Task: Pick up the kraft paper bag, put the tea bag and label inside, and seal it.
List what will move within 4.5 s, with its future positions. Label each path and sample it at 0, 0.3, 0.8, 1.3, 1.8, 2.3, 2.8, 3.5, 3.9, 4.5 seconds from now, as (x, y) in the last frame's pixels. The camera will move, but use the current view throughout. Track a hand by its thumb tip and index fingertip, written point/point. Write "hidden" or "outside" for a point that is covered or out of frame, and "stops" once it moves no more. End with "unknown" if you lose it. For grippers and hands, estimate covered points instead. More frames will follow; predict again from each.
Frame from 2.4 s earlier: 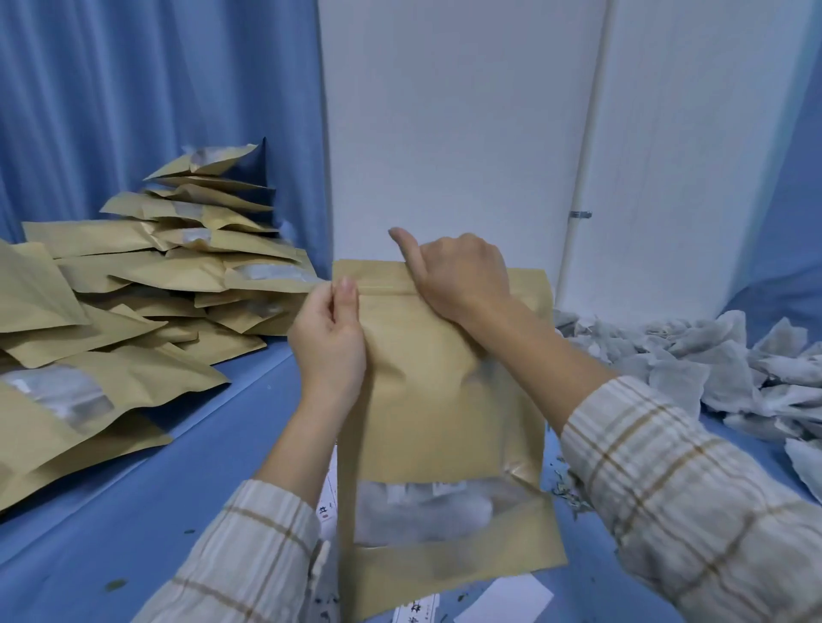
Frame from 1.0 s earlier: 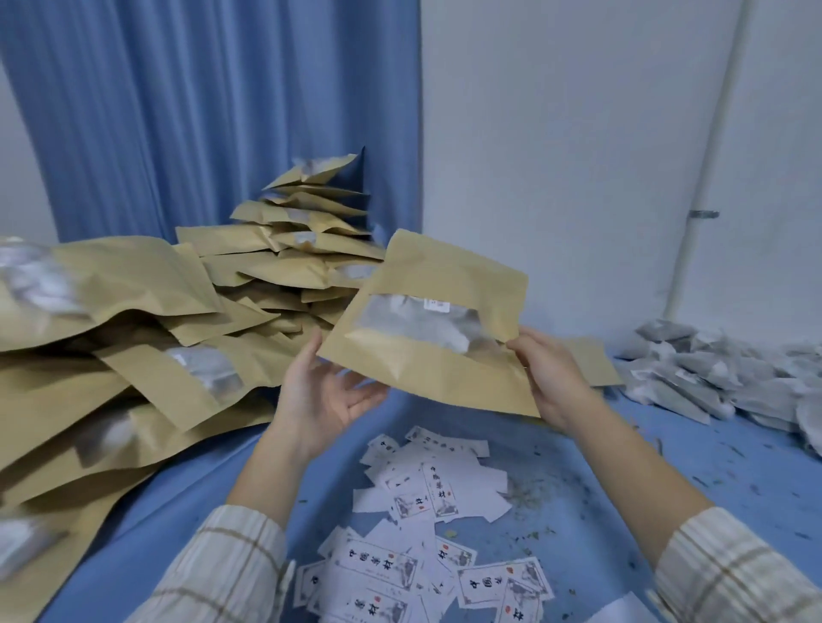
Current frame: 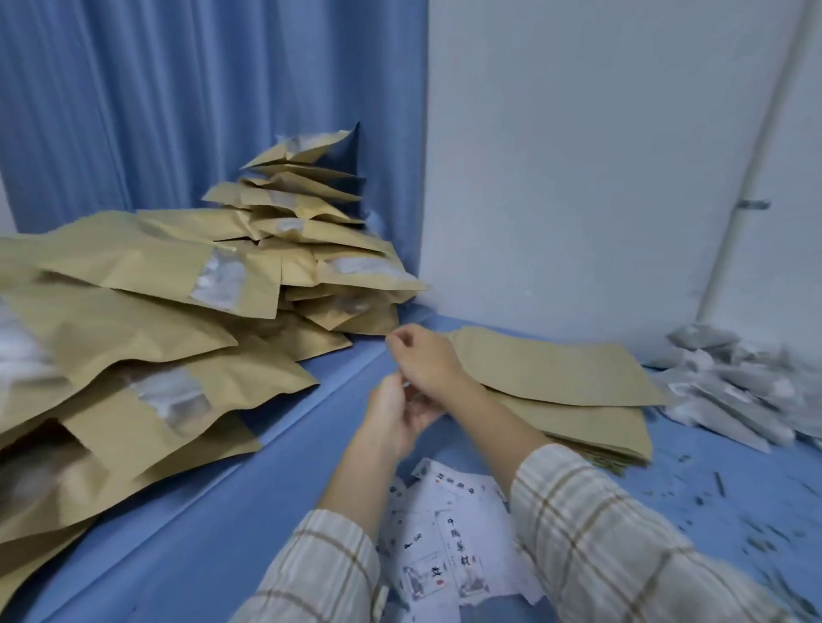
kraft paper bag with window: (555, 369) (563, 368) (594, 400) (533, 331) (636, 443) (594, 565) (606, 583) (598, 594) (583, 557) (603, 541)
left hand: (414, 379)/(432, 371) (465, 392)/(466, 397) (498, 382)/(496, 400) (473, 360)/(491, 365) (554, 501)/(607, 419) (697, 550)/(671, 511) (681, 505)/(639, 506) (634, 515)/(638, 534) (620, 511)/(602, 509) (710, 535)/(699, 519)
right hand: (391, 335)/(386, 343) (497, 393)/(510, 368) (543, 437)/(540, 430) (522, 382)/(502, 366) (674, 400)/(655, 431) (682, 540)/(687, 549) (651, 549)/(663, 558) (673, 532)/(656, 540) (727, 561)/(724, 548) (685, 532)/(722, 564)

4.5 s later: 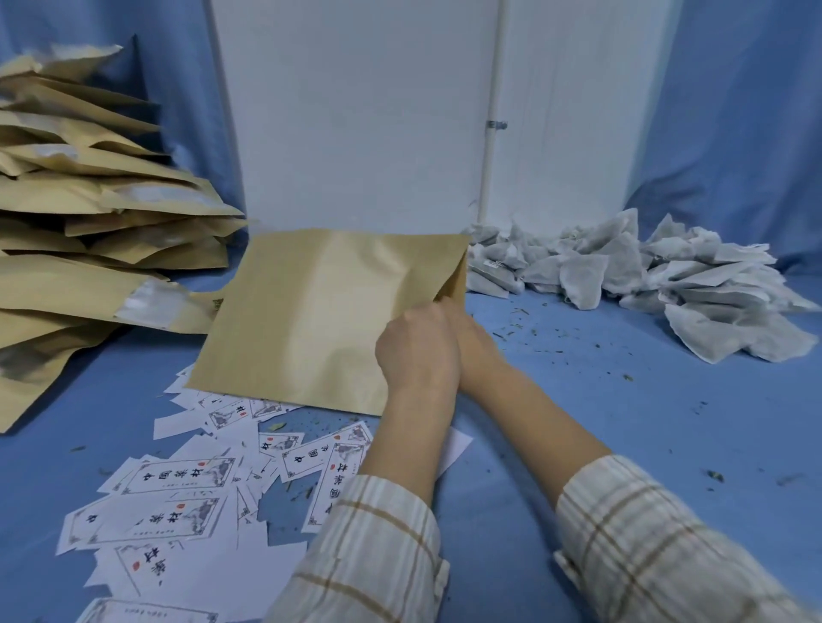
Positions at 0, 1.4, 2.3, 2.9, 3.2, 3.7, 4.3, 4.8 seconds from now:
kraft paper bag with window: (331, 319) (460, 307) (541, 316) (557, 315) (550, 318) (558, 314) (561, 325) (555, 322)
left hand: (417, 314)/(420, 314) (566, 303)/(568, 254) (629, 316)/(629, 280) (649, 313)/(644, 272) (645, 316)/(635, 276) (648, 311)/(639, 269) (665, 317)/(648, 278) (647, 299)/(629, 264)
right hand: (419, 330)/(428, 333) (544, 288)/(536, 286) (689, 311)/(683, 293) (686, 316)/(670, 310) (736, 322)/(727, 303) (694, 290)/(698, 289) (712, 312)/(715, 294) (726, 293)/(724, 283)

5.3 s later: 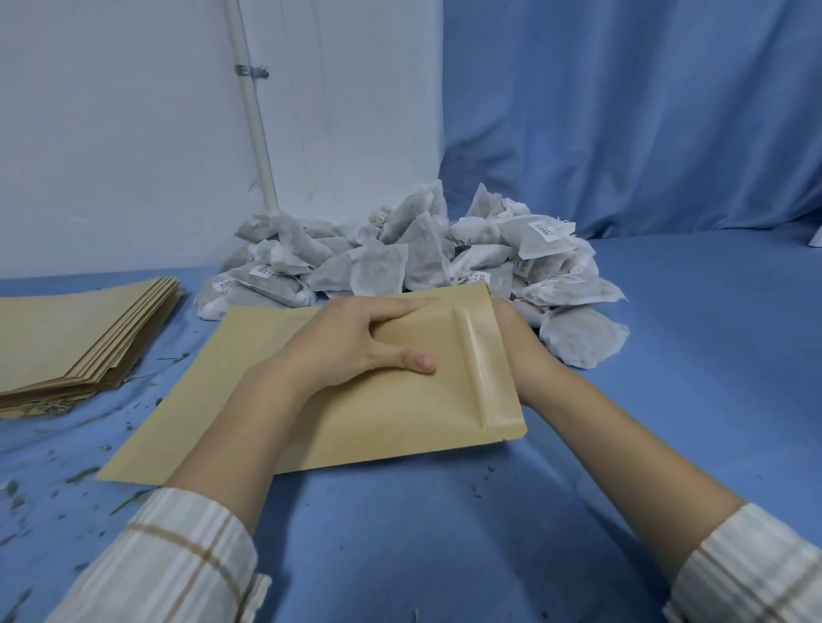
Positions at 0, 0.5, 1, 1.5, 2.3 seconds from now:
kraft paper bag with window: (321, 385) (289, 382) (272, 392) (341, 382) (277, 389)
white tea bag: (583, 335) (597, 328) (507, 292) hidden hidden
white tea bag: (572, 290) (572, 290) (572, 290) (572, 290) (585, 321)
left hand: (439, 372)/(453, 304) (431, 351)/(425, 285) (411, 338)/(403, 275) (471, 377)/(478, 309) (423, 346)/(417, 285)
right hand: (450, 325)/(442, 335) (535, 343)/(558, 326) (563, 260)/(559, 253) (467, 329)/(459, 336) (504, 315)/(512, 309)

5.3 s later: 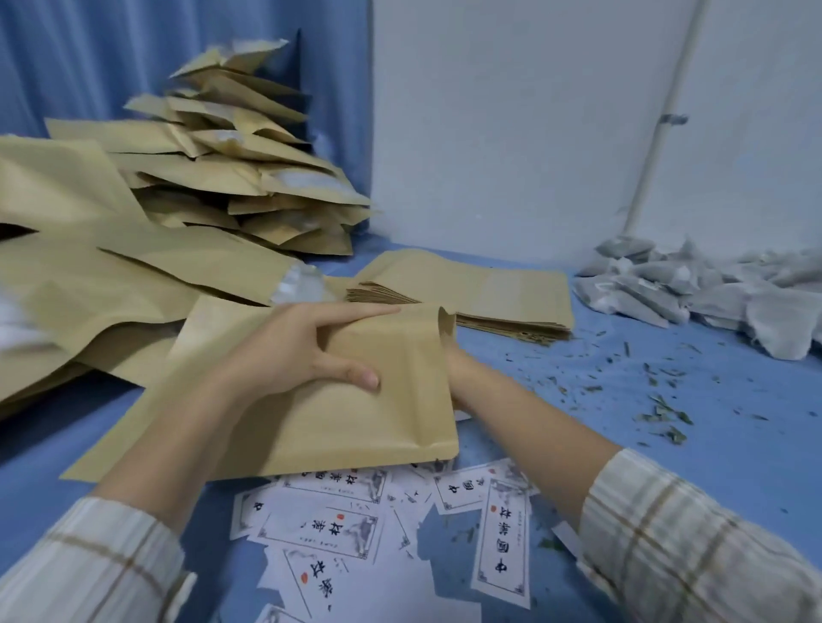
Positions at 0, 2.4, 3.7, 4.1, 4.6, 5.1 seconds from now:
kraft paper bag with window: (276, 392) (533, 241) (613, 200) (609, 247) (624, 260) (590, 219)
left hand: (387, 391)/(410, 304) (638, 366)/(586, 116) outside/(535, 28) (503, 56)/(492, 63) (547, 52)/(547, 35) (508, 27)/(503, 64)
right hand: (389, 336)/(392, 345) (534, 199)/(526, 226) outside (668, 62)/(784, 41) (585, 70)/(587, 57) (541, 64)/(590, 75)

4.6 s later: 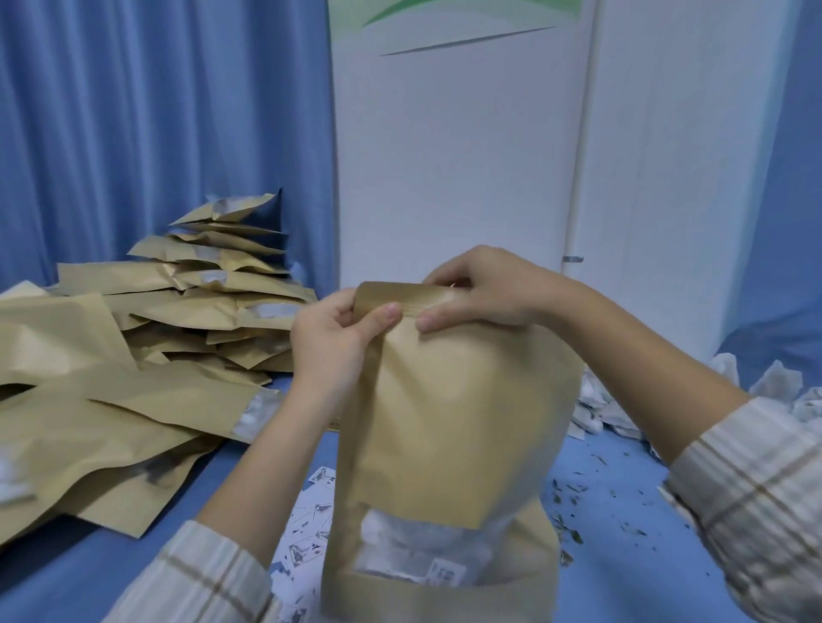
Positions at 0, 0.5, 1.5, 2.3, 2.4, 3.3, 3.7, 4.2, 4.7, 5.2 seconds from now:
kraft paper bag with window: (450, 443) (432, 410) (447, 419) (436, 429) (437, 423) (439, 431) (419, 423) (417, 429) (377, 388) (287, 362)
left hand: (397, 305)/(393, 301) (373, 291)/(368, 317) (380, 300)/(398, 316) (347, 296)/(360, 319) (368, 297)/(368, 321) (373, 307)/(383, 346) (341, 306)/(320, 344) (337, 306)/(317, 341) (256, 303)/(269, 305) (159, 406)/(229, 394)
right hand: (414, 324)/(419, 311) (391, 316)/(423, 320) (378, 318)/(423, 311) (431, 279)/(489, 307) (432, 276)/(487, 302) (416, 290)/(473, 319) (427, 264)/(480, 307) (487, 268)/(504, 309) (456, 395)/(454, 383) (339, 356)/(352, 350)

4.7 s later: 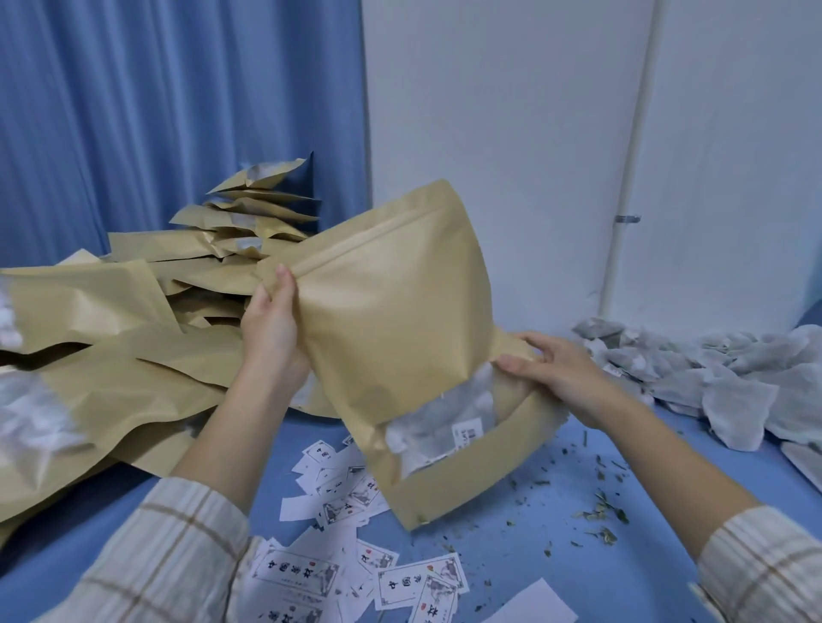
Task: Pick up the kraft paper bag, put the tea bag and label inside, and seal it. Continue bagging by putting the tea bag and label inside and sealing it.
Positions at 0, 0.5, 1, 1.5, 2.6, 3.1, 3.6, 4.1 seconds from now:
kraft paper bag with window: (408, 353) (318, 326) (33, 282) stops
kraft paper bag: hidden (447, 376) (447, 376) (447, 376) (404, 355) (378, 380) (360, 445) (357, 464)
left hand: (284, 263)/(297, 265) (194, 365)/(261, 356) (158, 347)/(193, 343) (373, 377)/(383, 378) (392, 369)/(395, 355) (327, 426)/(385, 377) (457, 453)/(455, 425) (440, 446)/(440, 465)
right hand: (494, 362)/(491, 350) (370, 320)/(383, 314) (123, 307)/(134, 323) (366, 366)/(361, 371) (434, 421)/(430, 409) (494, 369)/(468, 377) (456, 461)/(456, 461) (431, 477)/(428, 475)

